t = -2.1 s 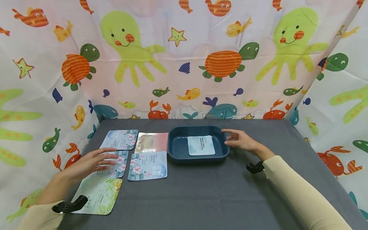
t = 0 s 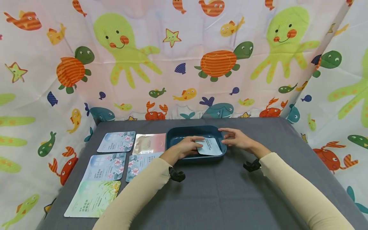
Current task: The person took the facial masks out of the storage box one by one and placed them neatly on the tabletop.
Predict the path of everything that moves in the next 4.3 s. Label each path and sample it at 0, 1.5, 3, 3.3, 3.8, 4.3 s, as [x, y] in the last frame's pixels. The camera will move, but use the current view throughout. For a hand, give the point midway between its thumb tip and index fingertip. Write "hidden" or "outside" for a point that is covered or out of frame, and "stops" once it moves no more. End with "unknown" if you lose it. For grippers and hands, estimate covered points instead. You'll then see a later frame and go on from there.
small light blue facial mask packet: [208, 146] [178, 142] [141, 179] [141, 183] [141, 192] [140, 195]
left hand: [205, 141] [175, 140] [137, 174] [137, 178] [138, 185] [135, 186]

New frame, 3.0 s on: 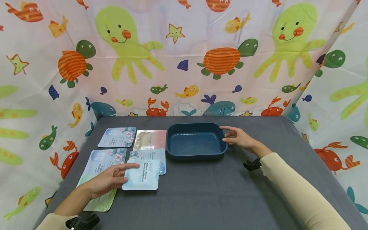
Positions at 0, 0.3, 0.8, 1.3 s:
small light blue facial mask packet: [141, 175] [141, 180] [141, 188] [140, 191]
left hand: [137, 170] [137, 175] [138, 181] [136, 182]

